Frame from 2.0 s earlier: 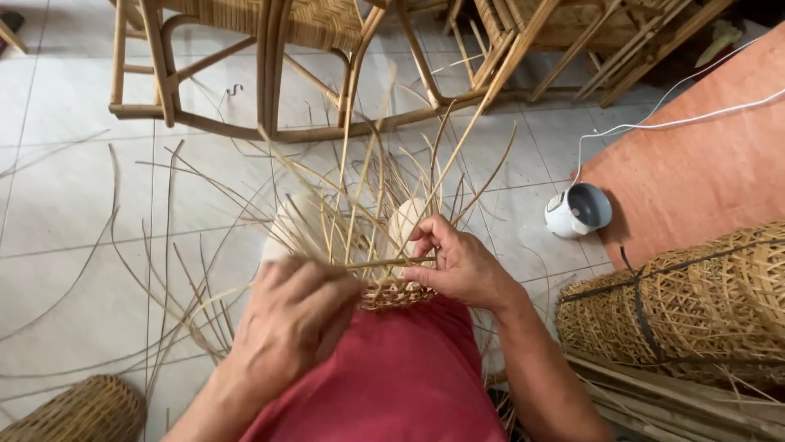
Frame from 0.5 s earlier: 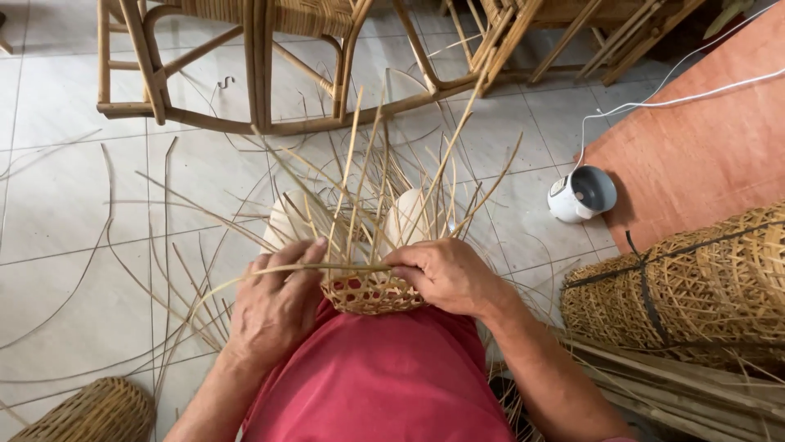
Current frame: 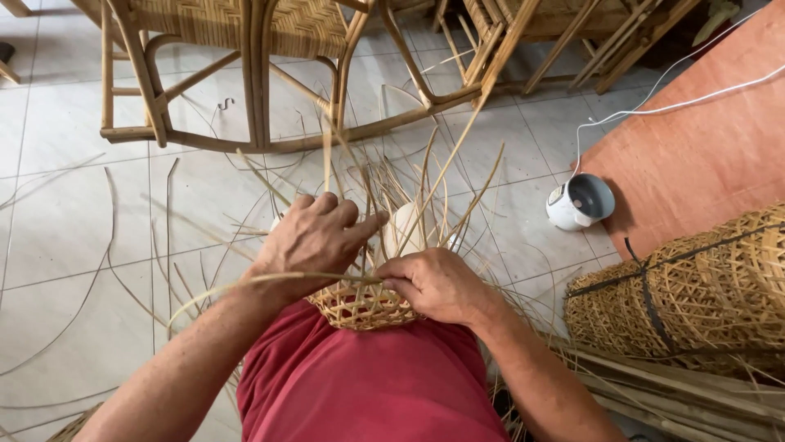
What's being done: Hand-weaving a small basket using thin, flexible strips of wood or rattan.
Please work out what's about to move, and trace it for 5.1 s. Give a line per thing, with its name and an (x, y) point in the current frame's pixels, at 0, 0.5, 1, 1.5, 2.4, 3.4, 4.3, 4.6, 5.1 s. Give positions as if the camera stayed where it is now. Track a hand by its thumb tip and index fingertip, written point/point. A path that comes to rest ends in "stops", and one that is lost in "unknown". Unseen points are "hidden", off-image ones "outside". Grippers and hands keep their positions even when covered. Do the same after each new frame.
small woven rattan basket: (365, 297) (366, 306) (360, 309) (359, 312) (367, 320) (367, 306) (377, 304) (379, 305) (372, 306)
left hand: (358, 238)/(369, 228) (348, 267)/(341, 271) (339, 265)/(337, 280) (319, 315)/(315, 308) (403, 281)/(400, 270) (220, 408)/(260, 366) (371, 270)/(363, 248) (368, 278)/(365, 273) (335, 308)/(353, 303)
right hand: (387, 282)/(378, 283) (385, 294)/(386, 296) (380, 295)/(375, 296) (379, 306)/(363, 299) (374, 299)/(397, 305) (390, 297)/(383, 301) (380, 290)/(385, 298) (382, 288)/(388, 298) (384, 291)/(393, 304)

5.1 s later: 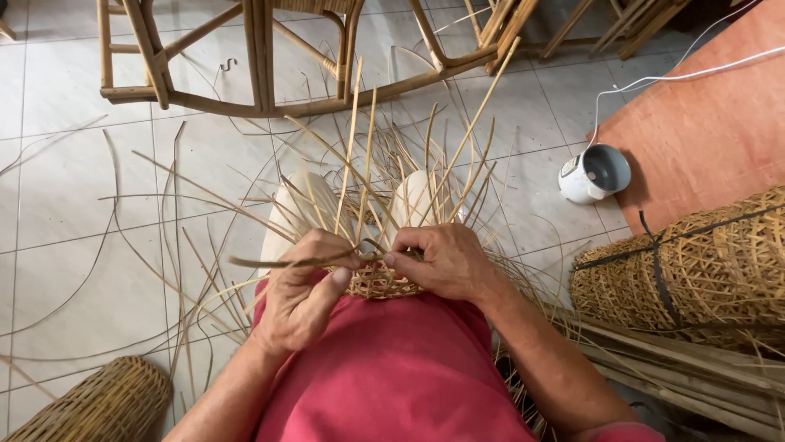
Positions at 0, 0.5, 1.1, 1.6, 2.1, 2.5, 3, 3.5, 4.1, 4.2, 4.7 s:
small woven rattan basket: (380, 270) (390, 270) (392, 273) (398, 267) (395, 265) (394, 267) (396, 266) (381, 268) (375, 270) (374, 268) (369, 277)
left hand: (342, 270)/(361, 265) (373, 267)/(371, 250) (380, 266)/(390, 250) (391, 268)/(389, 241) (383, 270)/(373, 247) (387, 269)/(380, 245) (383, 277)/(368, 250) (389, 284)/(374, 238) (355, 244)/(380, 229) (375, 237)/(389, 229) (354, 246)/(336, 234)
right hand: (392, 255)/(401, 269) (393, 252)/(399, 262) (400, 258)/(403, 264) (408, 264)/(402, 253) (400, 266)/(394, 246) (406, 265)/(393, 239) (427, 262)/(415, 226) (391, 256)/(382, 257) (384, 254)/(377, 260) stops

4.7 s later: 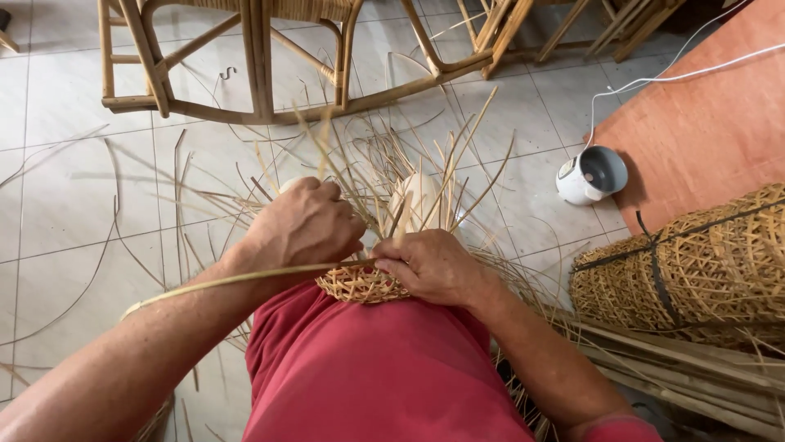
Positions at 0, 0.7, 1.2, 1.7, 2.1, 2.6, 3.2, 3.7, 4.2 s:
left hand: (348, 247)/(331, 236) (340, 245)/(346, 246) (313, 248)/(314, 239) (251, 251)/(233, 250) (266, 358)/(262, 349) (313, 304)/(308, 292) (366, 255)/(365, 246) (373, 242)/(369, 224) (366, 281)/(359, 259)

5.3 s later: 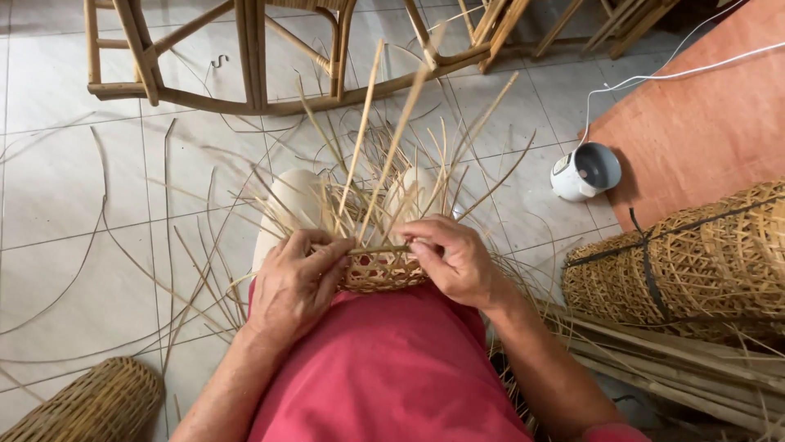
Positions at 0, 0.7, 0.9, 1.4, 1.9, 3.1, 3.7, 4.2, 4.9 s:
small woven rattan basket: (380, 259) (380, 235) (376, 218) (385, 222) (387, 245) (378, 254) (372, 240) (352, 209) (344, 165)
left hand: (347, 261)/(351, 244) (356, 293)/(382, 282) (350, 295)/(378, 278) (336, 304)/(364, 292) (316, 324)/(354, 305) (274, 356)/(319, 315) (315, 271)/(315, 257) (279, 228)/(286, 226) (268, 149)/(280, 141)
right hand: (415, 245)/(395, 228) (465, 217)/(430, 196) (464, 213)/(432, 182) (513, 183)/(447, 172) (474, 156)/(401, 159) (412, 195)/(387, 185) (418, 193)/(386, 196) (417, 232)/(410, 214) (401, 205)/(399, 210)

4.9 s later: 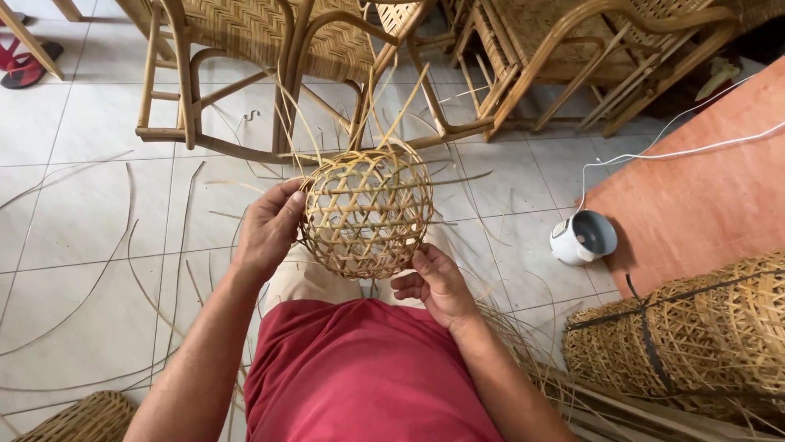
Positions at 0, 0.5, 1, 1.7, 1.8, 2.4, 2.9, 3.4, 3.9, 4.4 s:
small woven rattan basket: (365, 214) (385, 212) (376, 213) (381, 229) (382, 230) (396, 221) (398, 212) (409, 213) (409, 209) (373, 232)
left hand: (303, 196)/(313, 189) (362, 165)/(370, 156) (367, 148)/(385, 129) (390, 143)/(404, 123) (378, 151)/(385, 132) (377, 263)/(352, 188) (381, 236)/(389, 183) (373, 248)/(362, 211) (379, 260)/(340, 209) (329, 280)/(308, 231)
right hand: (413, 252)/(410, 257) (430, 239)/(454, 182) (416, 245)/(440, 203) (435, 254)/(438, 232) (435, 256)/(438, 231) (428, 263)/(432, 233) (425, 255)/(464, 198) (443, 235)/(435, 212) (431, 247)/(408, 222) (436, 289)/(432, 280)

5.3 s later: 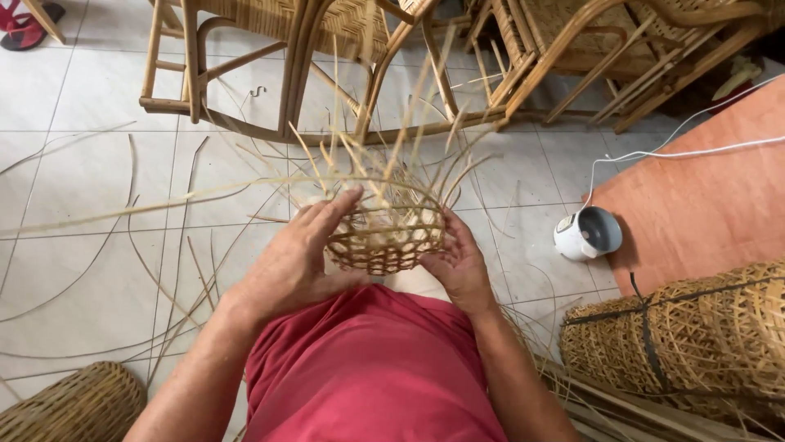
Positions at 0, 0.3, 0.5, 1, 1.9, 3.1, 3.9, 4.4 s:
small woven rattan basket: (383, 228) (355, 190) (308, 177) (341, 162) (399, 274) (392, 283) stops
left hand: (374, 281)/(360, 187) (312, 233)/(293, 180) (268, 207)/(291, 190) (306, 195)/(344, 179) (382, 259)/(386, 233) (380, 269)/(390, 257) (390, 263)/(391, 267) (385, 271)/(390, 273)
right hand: (416, 260)/(445, 208) (461, 234)/(522, 169) (419, 268)/(454, 185) (374, 219)/(400, 176) (430, 289)/(409, 260) (414, 275)/(409, 268) (402, 279)/(416, 281) (404, 286)/(411, 274)

